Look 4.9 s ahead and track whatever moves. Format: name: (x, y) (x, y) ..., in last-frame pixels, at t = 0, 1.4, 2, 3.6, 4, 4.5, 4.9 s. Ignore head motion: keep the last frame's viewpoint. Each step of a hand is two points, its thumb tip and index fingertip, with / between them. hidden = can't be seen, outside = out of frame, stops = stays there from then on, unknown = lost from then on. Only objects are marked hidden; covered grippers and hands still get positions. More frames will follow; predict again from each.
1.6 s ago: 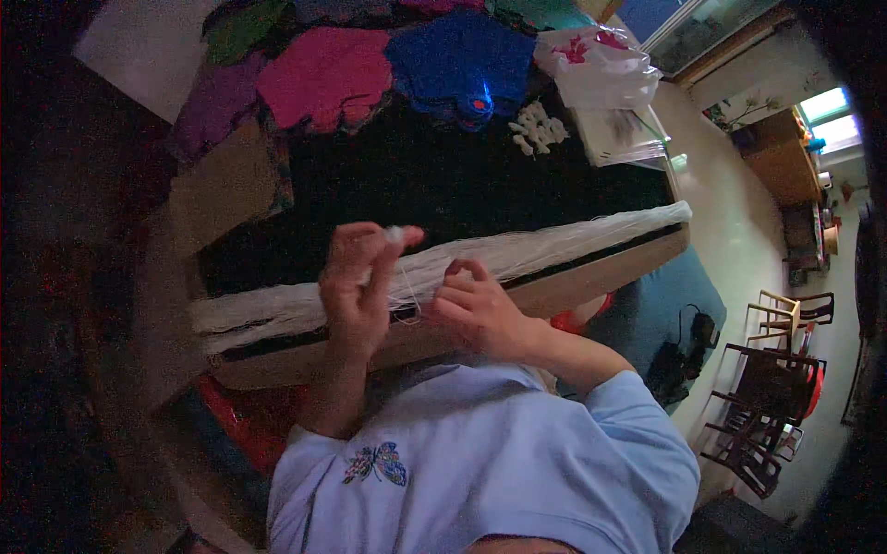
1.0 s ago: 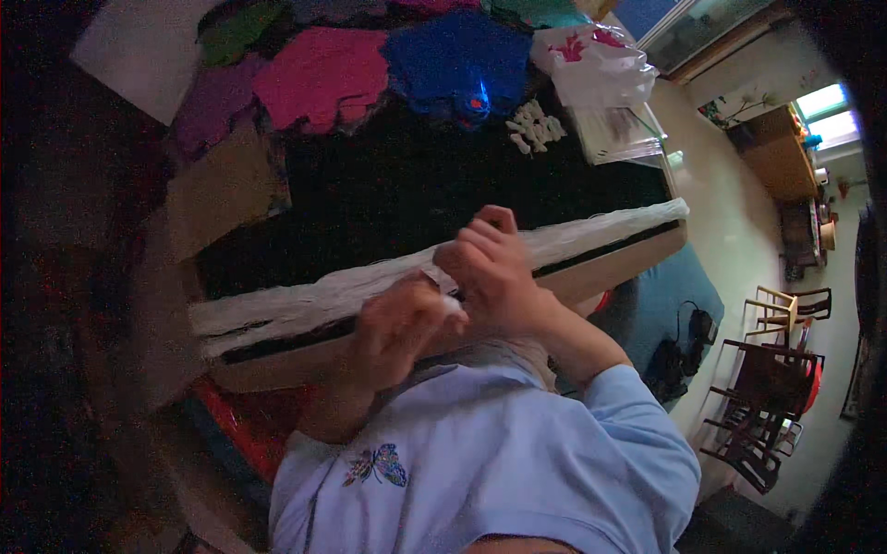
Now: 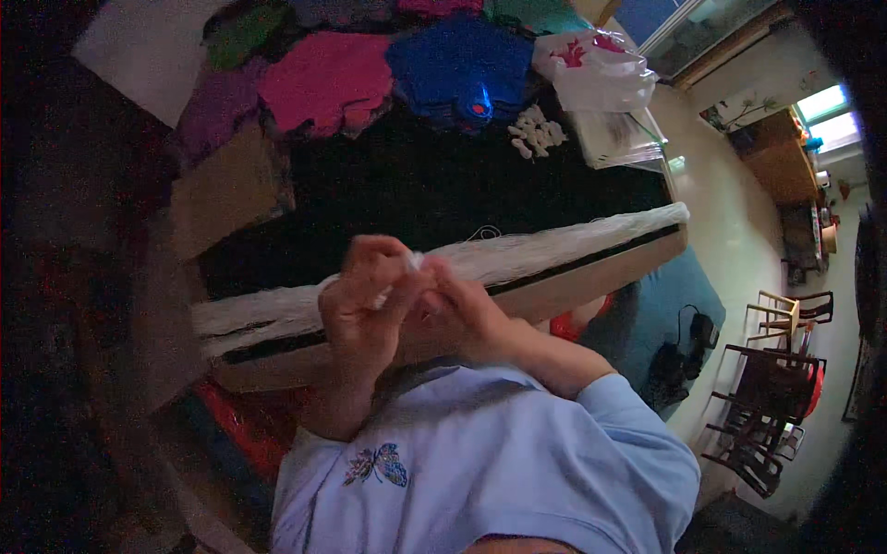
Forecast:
white thread wound into a small bundle: (413, 262) (418, 264) (446, 335) (425, 272) (425, 261) (436, 286) (429, 282)
left hand: (427, 272)/(430, 261) (401, 284)/(411, 271) (435, 361)/(452, 335) (440, 331)/(446, 309) (432, 297)/(440, 271) (421, 283)/(431, 287) (425, 275)/(428, 295)
right hand: (434, 293)/(410, 264) (445, 322)/(436, 305) (465, 302)/(450, 278) (464, 296)/(452, 283) (457, 277)/(453, 267) (448, 302)/(443, 277) (447, 309)/(441, 285)

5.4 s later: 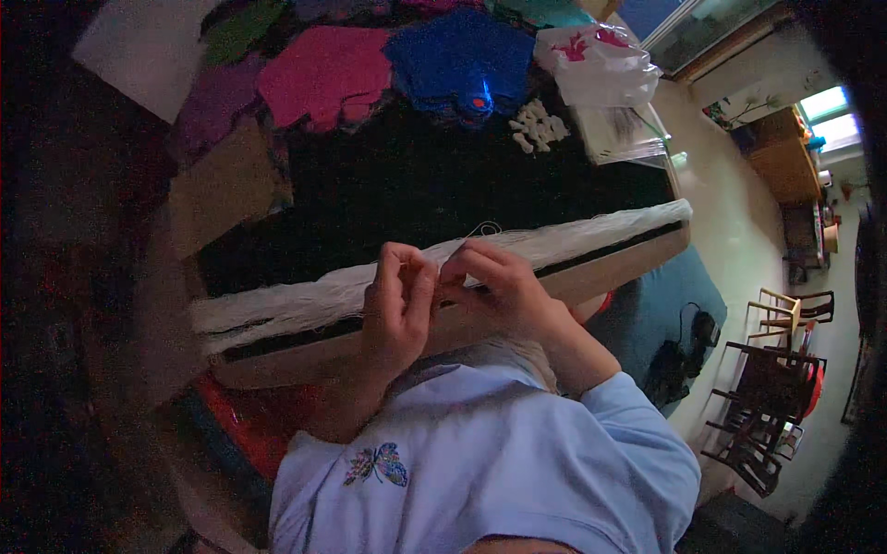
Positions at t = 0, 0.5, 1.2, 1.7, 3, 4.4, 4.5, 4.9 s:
white thread wound into a small bundle: (439, 283) (441, 284) (445, 257) (434, 250) (459, 282) (564, 157) stops
left hand: (425, 263)/(424, 261) (359, 241)/(360, 223) (434, 267)/(434, 257) (425, 255)/(427, 250) (448, 286)/(446, 277) (439, 271)/(438, 263) (439, 264)/(438, 256) (473, 268)/(488, 232)
right hand: (448, 296)/(451, 281) (477, 295)/(478, 284) (465, 267)/(472, 237) (446, 264)/(450, 252) (466, 267)/(460, 255) (490, 223)/(486, 214) (481, 227)/(477, 219) (481, 223)/(470, 216)

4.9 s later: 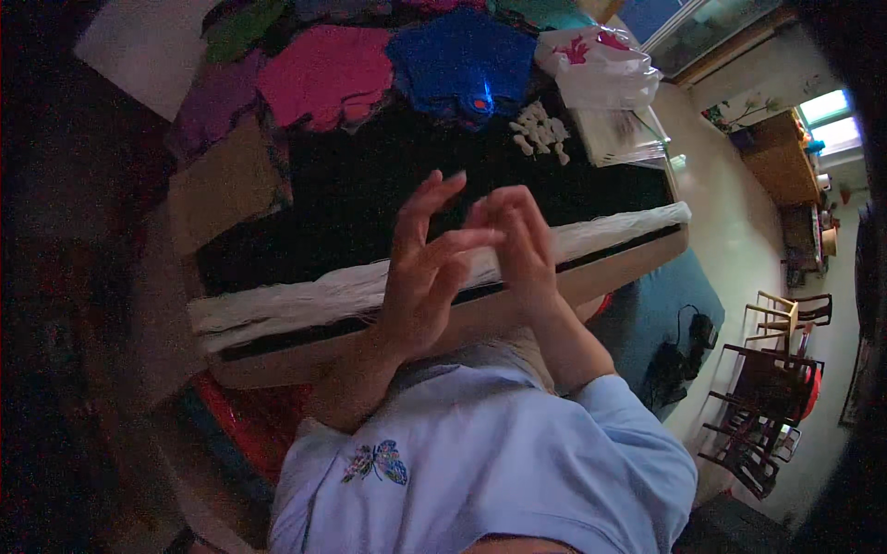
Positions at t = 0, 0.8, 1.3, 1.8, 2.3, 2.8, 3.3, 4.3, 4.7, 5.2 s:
white thread wound into a small bundle: hidden (441, 264) (380, 244) (396, 275) (424, 260) (424, 285) (453, 287) (438, 267) (442, 270) (432, 259)
left hand: (474, 263)/(488, 229) (429, 276)/(441, 265) (318, 222)/(327, 210) (384, 256)/(395, 264) (419, 281)/(431, 285) (412, 261)/(428, 267) (438, 297)/(457, 293) (432, 278)/(439, 270) (428, 280)/(439, 279) (424, 273)/(429, 261)
right hand: (481, 221)/(471, 214) (461, 251)/(457, 241) (496, 275)/(489, 264) (452, 318)/(436, 305) (448, 312)/(440, 295) (454, 315)/(446, 301) (463, 295)/(464, 267) (456, 302)/(453, 286) (462, 286)/(457, 269) (467, 312)/(457, 292)

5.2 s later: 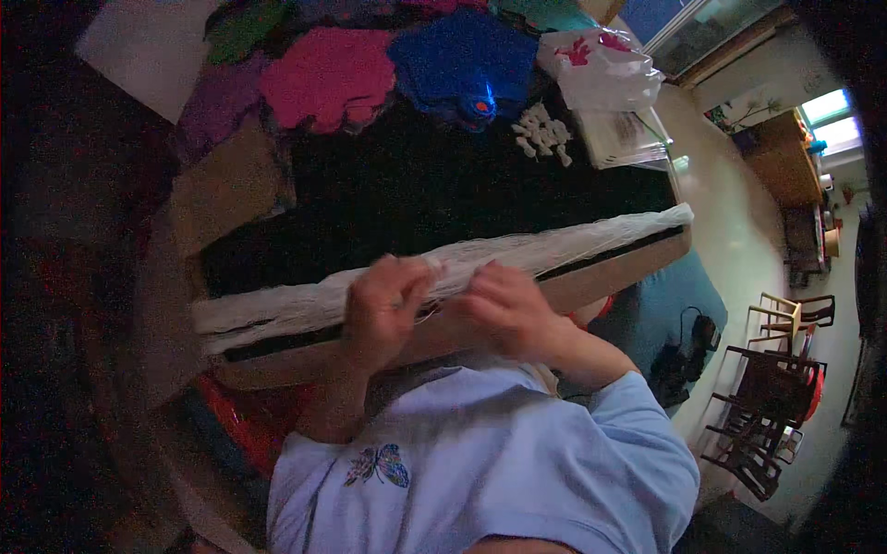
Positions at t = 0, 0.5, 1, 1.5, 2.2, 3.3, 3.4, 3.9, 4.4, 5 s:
white thread wound into a small bundle: (432, 265) (426, 282) (433, 294) (438, 312) (446, 322) (444, 330) (425, 264) (442, 282) (447, 294) (442, 303)
left hand: (425, 278)/(429, 266) (427, 302)/(426, 293) (443, 318)/(453, 311) (427, 327)/(439, 326) (423, 310)/(430, 303) (437, 354)/(446, 340) (430, 311)/(428, 290) (444, 300)/(441, 293) (437, 297)/(445, 303) (424, 271)/(445, 269)
right hand: (468, 317)/(458, 298) (461, 325)/(448, 308) (466, 320)/(446, 286) (464, 300)/(452, 283) (462, 314)/(452, 298) (462, 311)/(455, 283) (455, 328)/(450, 298) (458, 291)/(452, 271) (459, 302)/(457, 285) (472, 319)/(471, 305)

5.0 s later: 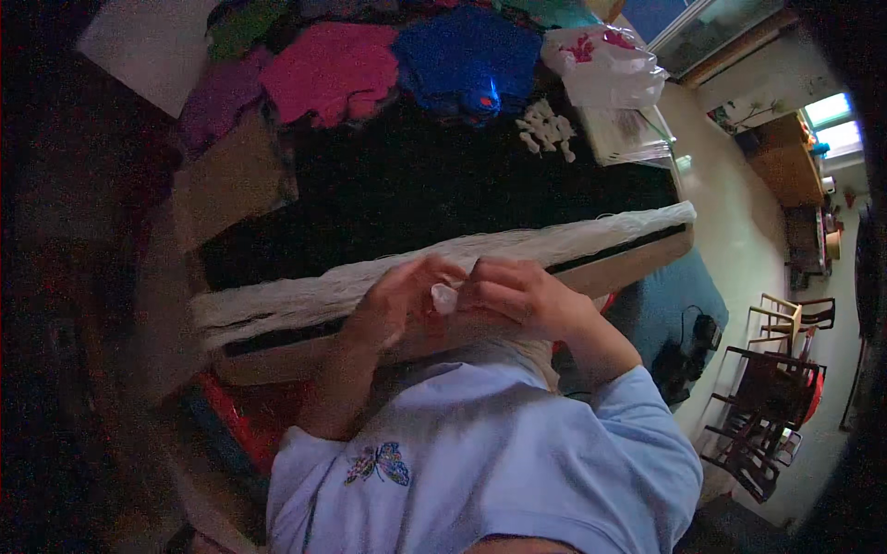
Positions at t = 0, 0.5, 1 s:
white thread wound into a small bundle: (443, 296) (460, 278) (449, 262)
left hand: (426, 264)/(446, 262) (428, 281)/(428, 272) (437, 273)/(436, 264)
right hand: (474, 312)/(472, 298) (485, 280)/(486, 273) (450, 296)/(449, 284)

